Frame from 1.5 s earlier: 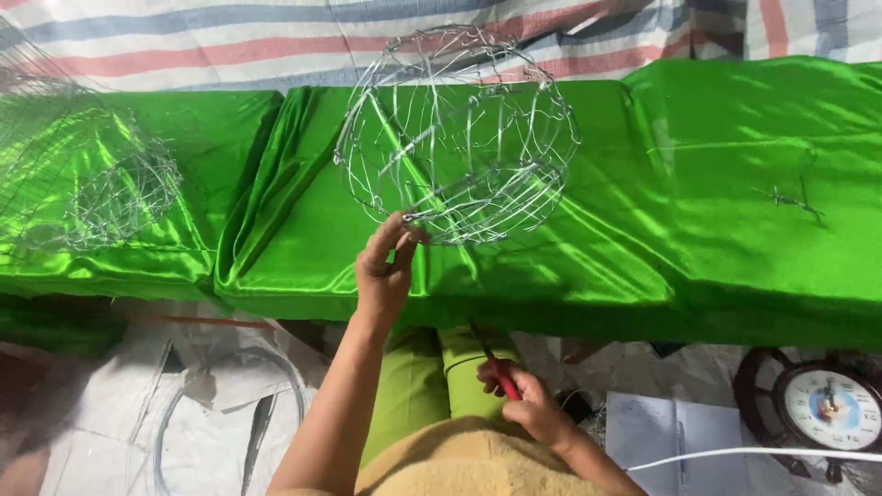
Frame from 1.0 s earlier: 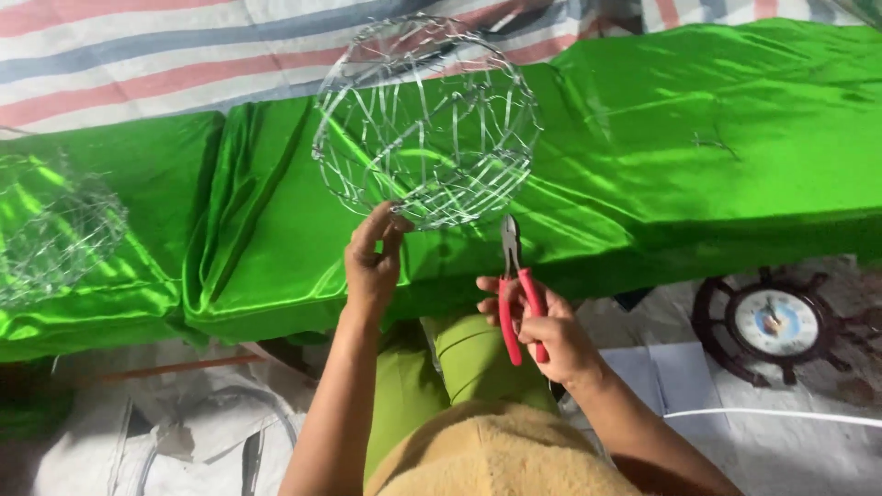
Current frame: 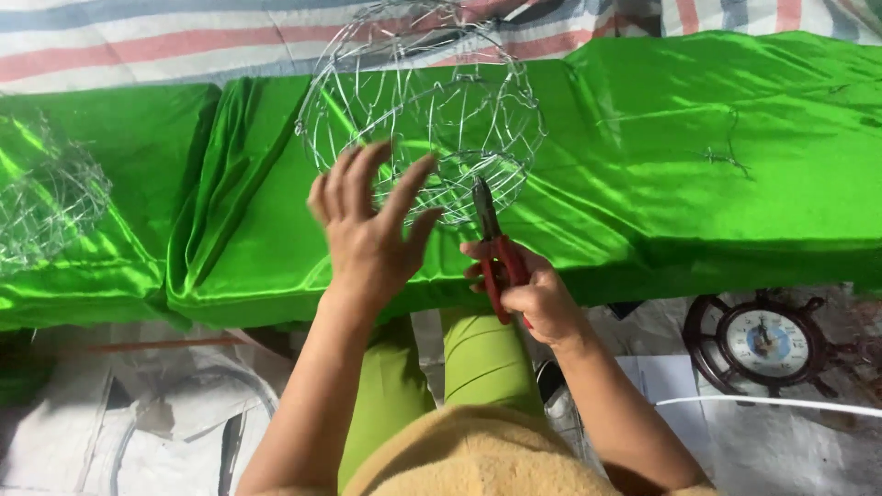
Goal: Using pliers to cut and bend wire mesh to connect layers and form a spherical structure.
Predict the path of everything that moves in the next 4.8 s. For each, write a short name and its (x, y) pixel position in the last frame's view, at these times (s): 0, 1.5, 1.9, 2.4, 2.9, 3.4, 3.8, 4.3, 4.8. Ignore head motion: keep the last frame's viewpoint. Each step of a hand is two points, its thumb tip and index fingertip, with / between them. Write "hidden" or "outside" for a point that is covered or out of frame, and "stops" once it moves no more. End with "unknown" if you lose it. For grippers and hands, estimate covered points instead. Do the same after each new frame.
spherical wire mesh frame: (422, 116) (433, 142) (417, 142) (435, 141) (455, 145) (454, 141) (468, 140) (474, 138) (461, 129)
red-handled cutting pliers: (498, 251) (535, 215) (504, 205) stops
left hand: (437, 200)/(436, 157) (379, 191)/(317, 173) (402, 210)/(350, 188) (442, 228)/(397, 209) (423, 217)/(385, 181) (467, 225)/(450, 150) (470, 231)/(458, 159) (474, 245)/(476, 173) (466, 230)/(483, 181)
right hand: (507, 312)/(473, 248) (546, 232)/(557, 213) (552, 213)/(553, 196) (429, 211)/(429, 195) (472, 206)/(467, 198) (484, 232)/(470, 199) (492, 238)/(473, 215) (483, 228)/(485, 231) (482, 219)/(485, 217)

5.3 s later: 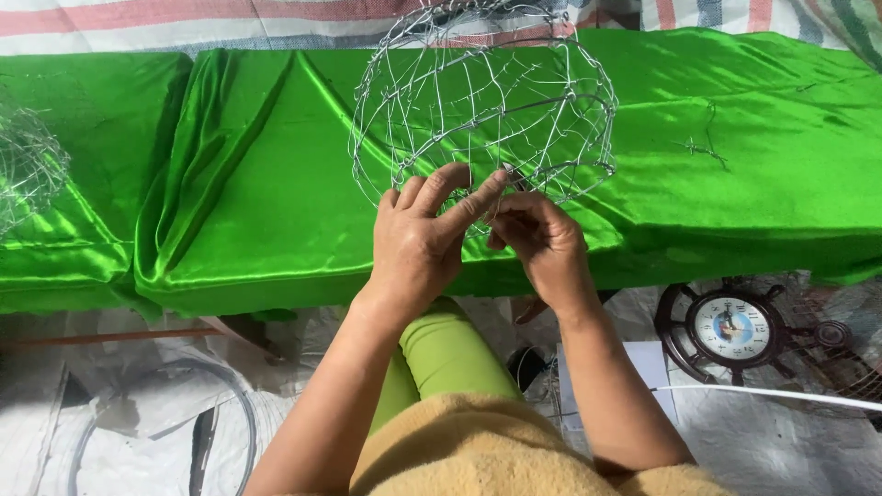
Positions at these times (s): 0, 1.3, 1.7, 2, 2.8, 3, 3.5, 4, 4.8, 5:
spherical wire mesh frame: (484, 113) (483, 112) (485, 112) (487, 109) (497, 116) (495, 115) (476, 122) (460, 127) (467, 128) (471, 130)
left hand: (458, 212)/(507, 178) (450, 229)/(519, 189) (444, 229)/(510, 190) (450, 230)/(513, 194) (495, 224)/(497, 209) (497, 221)/(493, 205) (430, 139)/(421, 129) (408, 141)/(396, 137) (420, 150)/(425, 138) (418, 156)/(426, 144)
right hand: (491, 224)/(493, 207) (505, 208)/(504, 207) (505, 212)/(500, 205) (514, 212)/(512, 215) (525, 227)/(513, 237) (529, 222)/(515, 229) (537, 168)/(518, 173) (434, 235)/(429, 211) (452, 204)/(440, 231) (457, 197)/(445, 231)

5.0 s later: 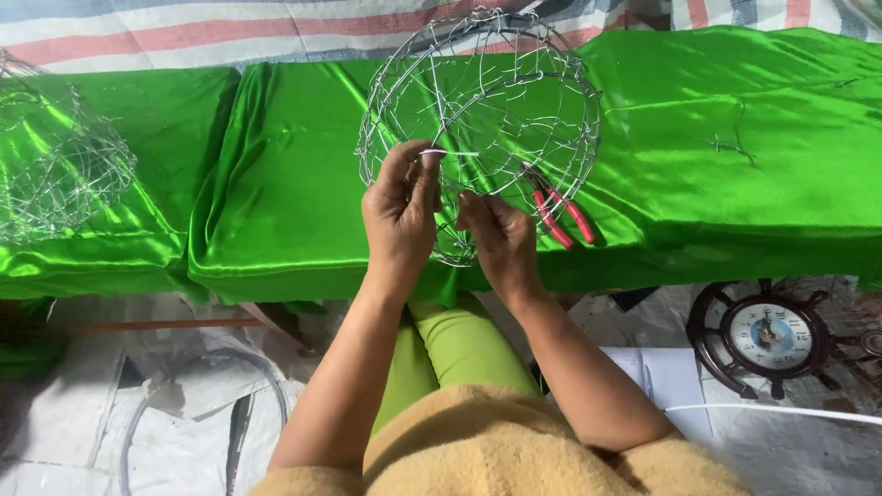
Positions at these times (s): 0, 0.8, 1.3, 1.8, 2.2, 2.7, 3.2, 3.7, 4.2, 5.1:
spherical wire mesh frame: (480, 132) (484, 132) (483, 136) (482, 140) (492, 148) (500, 146) (496, 148) (495, 149) (500, 147) (523, 148)
left hand: (429, 157)/(437, 145) (443, 176)/(455, 163) (454, 180)/(458, 165) (464, 194)/(419, 130) (465, 186)/(468, 182) (481, 189)/(479, 175) (477, 196)/(482, 167) (466, 189)/(479, 183) (455, 190)/(467, 167) (475, 193)/(484, 175)
right hand: (468, 196)/(459, 229) (464, 202)/(456, 230) (491, 187)/(493, 155) (447, 173)/(456, 180) (442, 172)/(454, 176) (451, 140)/(458, 147) (450, 138)/(454, 148) (448, 156)/(452, 160) (463, 221)/(459, 224) (477, 249)/(479, 256)

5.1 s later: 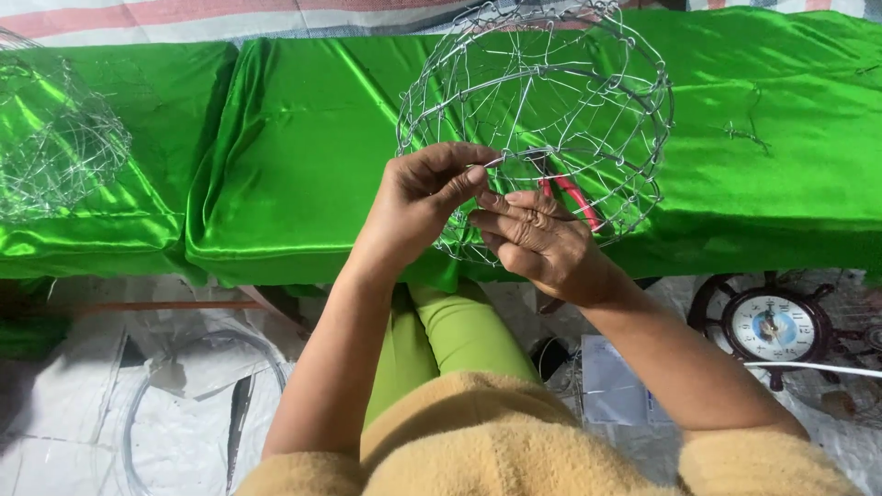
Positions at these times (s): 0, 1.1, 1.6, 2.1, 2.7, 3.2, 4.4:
spherical wire mesh frame: (535, 127) (528, 116) (522, 101) (434, 120) (433, 110) (444, 79) (438, 102)
red-handled cutting pliers: (560, 189) (560, 189) (560, 189) (560, 189) (556, 172) (552, 187) (524, 198)
left hand: (484, 173)/(493, 155) (494, 183)/(500, 173) (496, 185)/(506, 182) (359, 130)/(375, 129) (363, 131)/(374, 123) (348, 139)/(358, 127) (370, 166)/(378, 158)
right hand: (484, 231)/(486, 239) (494, 202)/(512, 207) (506, 207)/(506, 198) (485, 275)/(492, 255) (549, 212)/(556, 207) (549, 202)/(568, 206) (538, 242)/(546, 240)

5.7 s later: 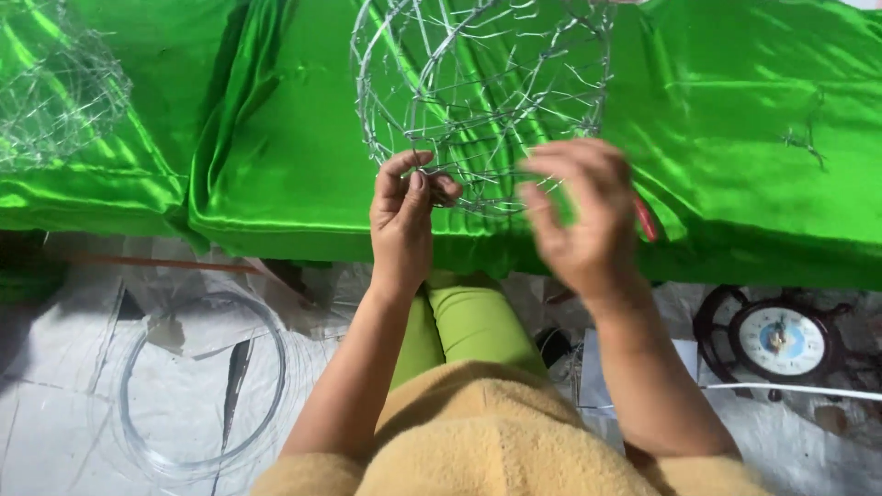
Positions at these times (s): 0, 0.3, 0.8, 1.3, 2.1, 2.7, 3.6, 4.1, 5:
spherical wire mesh frame: (481, 83) (472, 73) (475, 84) (482, 86) (488, 84) (482, 81) (500, 79) (492, 78) (476, 79)
red-handled cutting pliers: (634, 204) (634, 204) (634, 204) (634, 204) (634, 204) (634, 204) (634, 204) (634, 204) (603, 177)
left hand: (419, 176)/(423, 151) (420, 184)/(425, 163) (419, 186)/(423, 176) (420, 187)/(426, 179) (431, 183)/(436, 176) (424, 181)/(424, 156) (453, 166)/(444, 151) (451, 167)/(445, 168) (421, 173)/(417, 168)
right hand: (524, 181)/(526, 161) (452, 180)/(435, 158) (448, 177)/(453, 169) (451, 181)/(435, 168) (461, 181)/(448, 172) (484, 178)/(481, 168) (496, 168)/(485, 162) (492, 164)/(478, 175) (597, 198)/(623, 194)

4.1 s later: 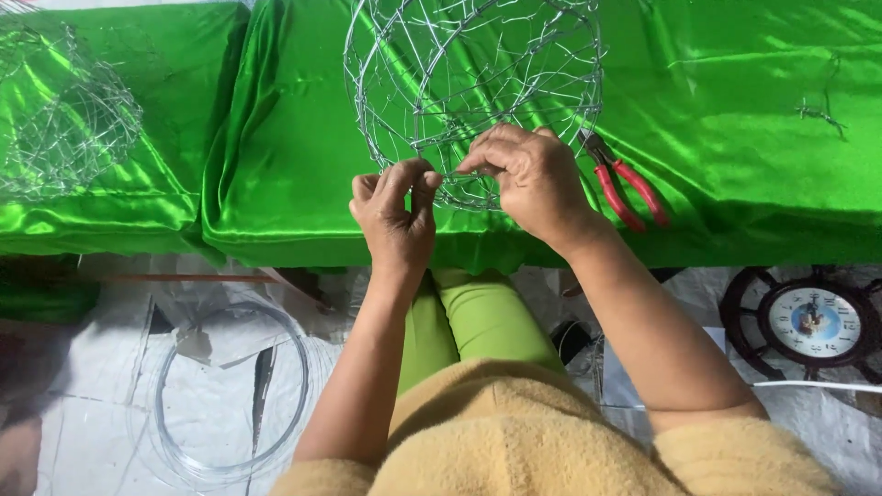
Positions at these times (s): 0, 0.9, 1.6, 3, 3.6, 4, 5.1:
spherical wire mesh frame: (473, 80) (459, 81) (451, 74) (433, 100) (447, 103) (442, 98) (527, 142)
red-handled cutting pliers: (617, 178) (603, 168) (674, 166) (464, 285) (485, 284) (493, 273) (492, 287)
left hand: (438, 170)/(433, 172) (411, 177)/(407, 173) (424, 184)/(419, 179) (444, 234)/(443, 226) (453, 238)/(451, 232) (435, 233)/(435, 223) (415, 230)/(430, 234)
right hand: (480, 164)/(466, 176) (599, 190)/(626, 184) (677, 187)/(665, 161) (477, 272)/(485, 278) (488, 262)/(490, 275) (506, 263)/(498, 275) (513, 318)/(472, 304)

